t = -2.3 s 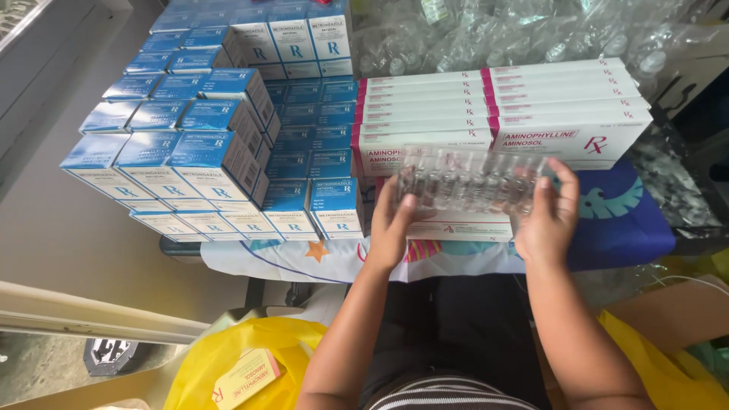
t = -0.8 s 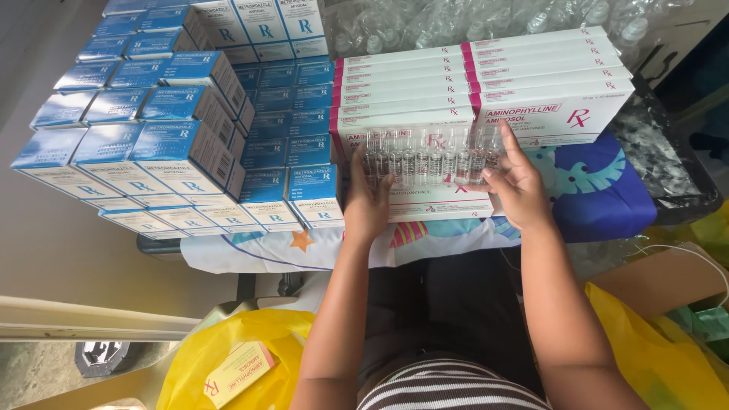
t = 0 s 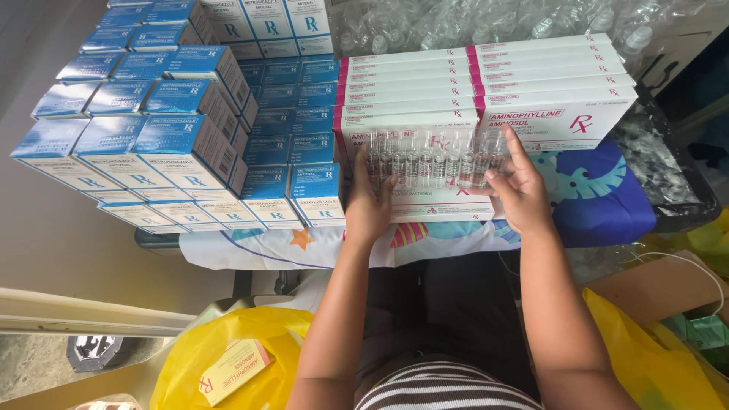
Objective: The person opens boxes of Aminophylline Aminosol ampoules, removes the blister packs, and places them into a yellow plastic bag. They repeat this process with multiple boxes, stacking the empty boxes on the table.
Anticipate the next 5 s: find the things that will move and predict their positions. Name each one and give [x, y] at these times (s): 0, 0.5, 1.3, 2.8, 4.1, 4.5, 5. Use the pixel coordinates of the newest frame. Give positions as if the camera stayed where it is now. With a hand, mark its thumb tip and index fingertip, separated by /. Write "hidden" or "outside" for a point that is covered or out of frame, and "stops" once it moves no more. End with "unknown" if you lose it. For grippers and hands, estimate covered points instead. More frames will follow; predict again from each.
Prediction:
left hand: [394, 178]/[365, 145] [395, 178]/[367, 145] [435, 183]/[354, 146] [391, 180]/[358, 152] [385, 183]/[368, 157] [392, 181]/[369, 157] [403, 183]/[367, 159]
right hand: [487, 174]/[507, 124] [465, 180]/[507, 123] [451, 182]/[502, 133] [456, 182]/[501, 134] [462, 182]/[505, 134] stops

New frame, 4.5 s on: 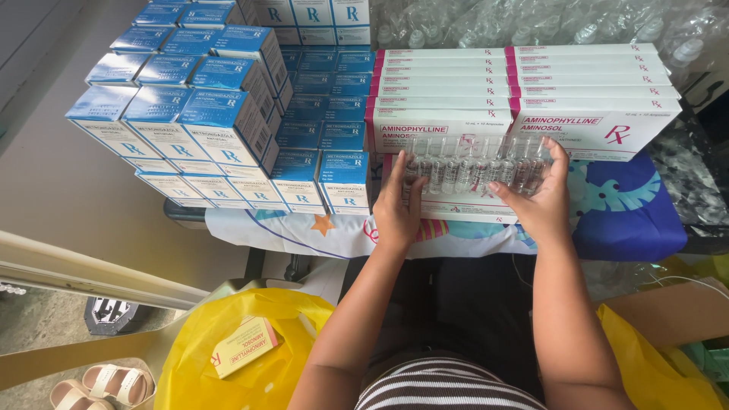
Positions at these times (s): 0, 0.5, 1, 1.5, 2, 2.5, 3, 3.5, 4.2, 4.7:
clear plastic tray of ampoules: [476, 166] [476, 165] [576, 156] [620, 186] stops
white and pink Aminophylline box: [453, 207] [453, 207] [460, 192] [447, 199] [464, 186] [454, 193] [459, 199] [459, 201] [463, 182] [462, 173]
left hand: [421, 178]/[400, 151] [432, 181]/[398, 153] [484, 207]/[451, 153] [487, 244]/[499, 167] [506, 228]/[524, 140] [490, 238]/[520, 154] [494, 250]/[528, 164] [496, 245]/[534, 168] [511, 229]/[527, 139] [520, 215]/[489, 115]
right hand: [493, 185]/[542, 139] [492, 186]/[542, 140] [582, 182]/[653, 161] [645, 197]/[694, 175] [627, 178]/[649, 172] [537, 190]/[538, 178] [553, 175]/[559, 170] [539, 185]/[542, 173] [546, 221]/[548, 215] [551, 216]/[572, 208]

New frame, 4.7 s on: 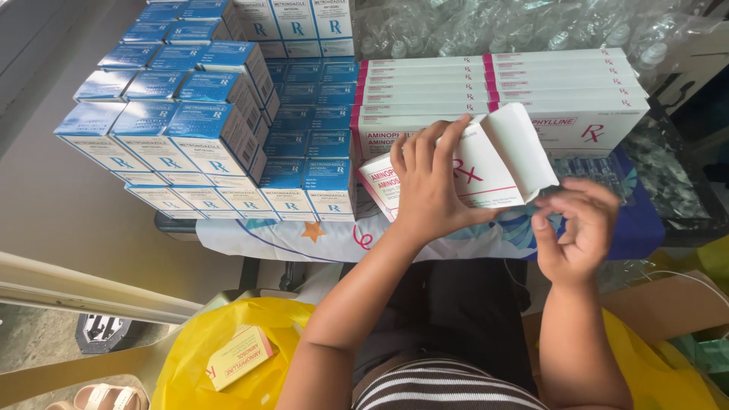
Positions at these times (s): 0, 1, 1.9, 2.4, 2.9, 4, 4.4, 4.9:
clear plastic tray of ampoules: [578, 173] [578, 173] [616, 180] [601, 185] [595, 187] [598, 194] [572, 192] hidden
white and pink Aminophylline box: [441, 173] [446, 168] [429, 192] [435, 194] [434, 194] [437, 196] [440, 197] [444, 189]
left hand: [497, 211]/[460, 117] [521, 207]/[468, 123] [487, 225]/[479, 140] [493, 236]/[488, 144] [490, 239]/[505, 144] [490, 246]/[512, 144] [495, 243]/[520, 152] [511, 214]/[489, 128]
right hand: [527, 211]/[545, 202] [617, 185]/[621, 174] [662, 203]/[692, 197] [652, 201]/[677, 192] [652, 202]/[676, 193] [659, 205]/[687, 196] [623, 201]/[650, 190] [517, 211]/[536, 174]

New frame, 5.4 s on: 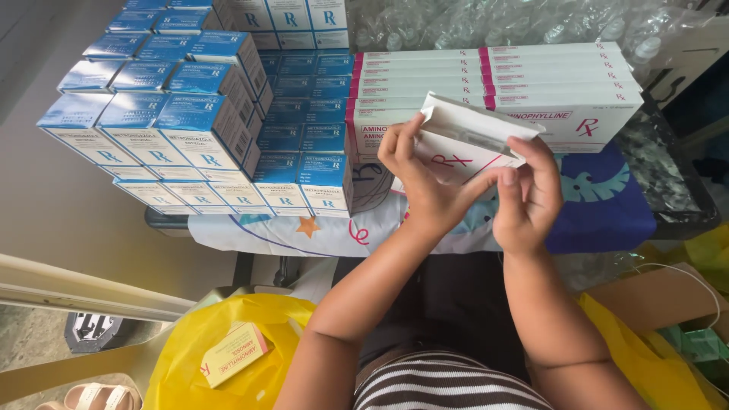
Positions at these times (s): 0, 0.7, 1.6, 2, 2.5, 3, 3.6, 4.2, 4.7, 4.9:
white and pink Aminophylline box: [456, 162] [440, 153] [454, 161] [476, 156] [445, 167] [442, 169] [438, 172] [439, 171] [451, 165] [485, 151]
left hand: [504, 172]/[406, 121] [403, 121]/[409, 112] [423, 153]/[403, 113] [532, 214]/[468, 117] [467, 207]/[493, 138] [479, 216]/[517, 178] [484, 214]/[509, 183] [490, 204]/[503, 153] [484, 200]/[492, 151] [458, 191]/[417, 142]
right hand: [511, 174]/[521, 142] [478, 109]/[486, 102] [504, 146]/[518, 143] [566, 174]/[577, 178] [523, 188]/[525, 181] [516, 193]/[519, 186] [505, 197]/[514, 180] [503, 202]/[511, 176] [513, 187]/[526, 157] [544, 175]/[554, 147]

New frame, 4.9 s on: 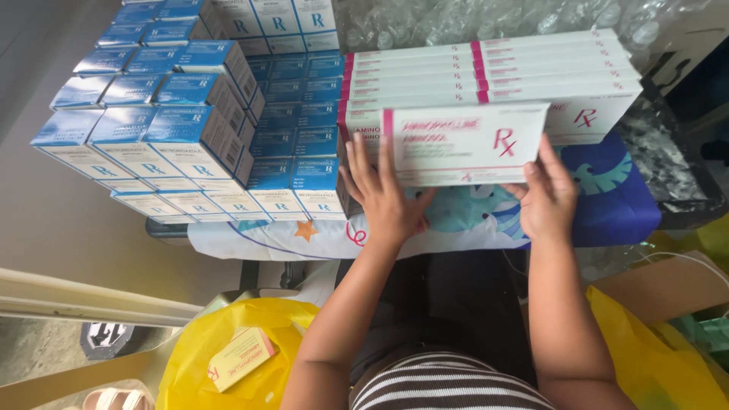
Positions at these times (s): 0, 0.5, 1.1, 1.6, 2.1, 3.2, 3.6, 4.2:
white and pink Aminophylline box: [465, 145] [451, 153] [453, 154] [448, 160] [454, 159] [540, 136] [565, 119] [555, 122]
left hand: [440, 186]/[392, 140] [418, 189]/[366, 142] [396, 173]/[366, 141] [398, 186]/[369, 147] [385, 175]/[372, 153] [470, 189]/[445, 131] [515, 188]/[480, 131] [492, 180]/[445, 132]
right hand: [526, 165]/[536, 136] [503, 186]/[525, 137] [529, 162]/[521, 151] [519, 168]/[522, 139] [520, 164]/[522, 155] [578, 144]/[601, 116] [581, 138]/[639, 100] [566, 132]/[625, 88]

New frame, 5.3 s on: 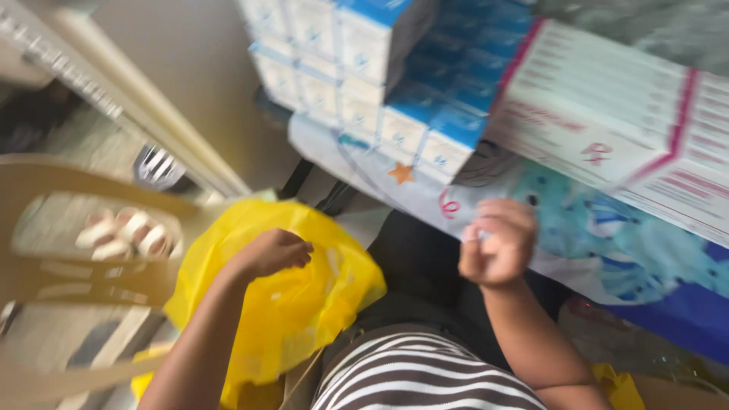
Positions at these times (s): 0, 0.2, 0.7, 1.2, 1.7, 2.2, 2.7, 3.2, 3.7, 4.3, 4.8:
white and pink Aminophylline box: [275, 252] [275, 252] [251, 269] [263, 255] [281, 263] [273, 268] [265, 270] [283, 256] [306, 243] [501, 188] [584, 211]
yellow plastic bag: [271, 294] [271, 294] [271, 294] [271, 294] [271, 294] [271, 294] [271, 294] [271, 294] [239, 263] [276, 252] [276, 252]
left hand: [307, 246]/[306, 255] [261, 261]/[264, 262] [229, 258]/[227, 257] [238, 254]/[227, 249] [255, 262]/[240, 252] [233, 264]/[237, 259] [166, 244]/[217, 222] [231, 220]/[265, 211] [291, 301]/[260, 279] [417, 266]/[428, 247] [496, 211]/[485, 159]
right hand: [472, 224]/[484, 222] [339, 248]/[334, 237] [282, 284]/[273, 269] [293, 265]/[290, 237] [298, 264]/[297, 239] [300, 257]/[303, 232] [299, 286]/[287, 265] [311, 292]/[295, 275] [331, 297]/[316, 256] [452, 260]/[463, 226] [621, 240]/[719, 230]

